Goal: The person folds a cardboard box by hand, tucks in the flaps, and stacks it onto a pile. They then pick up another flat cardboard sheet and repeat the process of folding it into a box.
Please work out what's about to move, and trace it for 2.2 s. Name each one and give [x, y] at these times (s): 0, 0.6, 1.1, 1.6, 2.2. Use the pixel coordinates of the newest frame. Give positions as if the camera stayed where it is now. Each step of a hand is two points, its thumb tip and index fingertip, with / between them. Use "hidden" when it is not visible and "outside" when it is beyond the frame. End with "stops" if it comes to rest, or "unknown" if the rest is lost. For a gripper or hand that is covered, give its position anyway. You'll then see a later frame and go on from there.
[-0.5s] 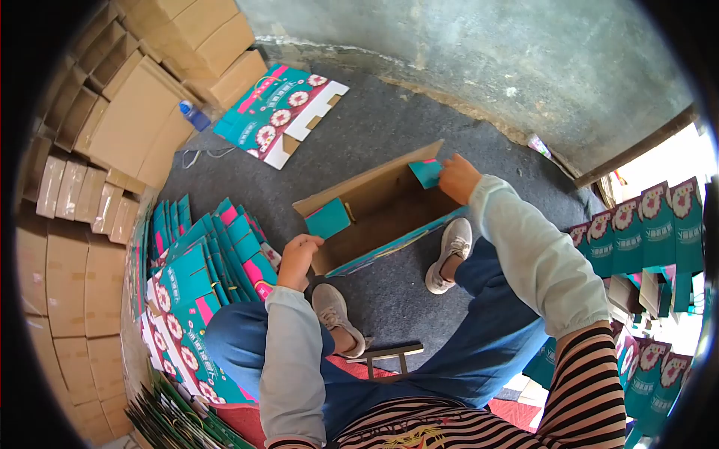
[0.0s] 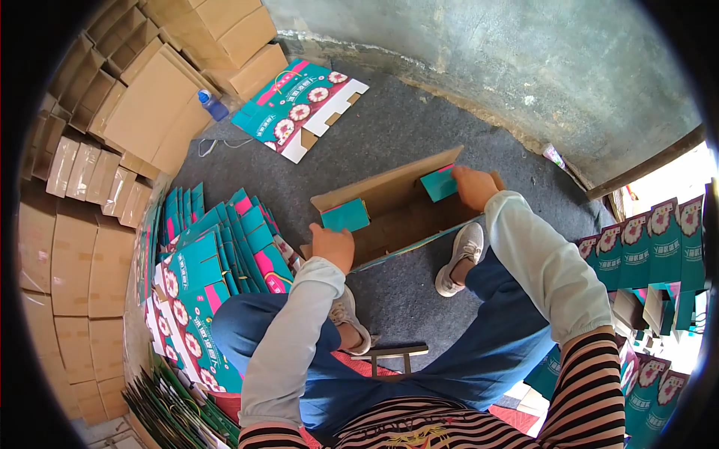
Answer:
left hand: [341, 248]/[341, 236] [338, 222]/[313, 203] [340, 232]/[328, 213] [333, 230]/[330, 216] [346, 243]/[332, 219]
right hand: [456, 179]/[456, 176] [454, 189]/[463, 162] [467, 173]/[458, 161] [457, 185]/[457, 170] [451, 203]/[438, 165]

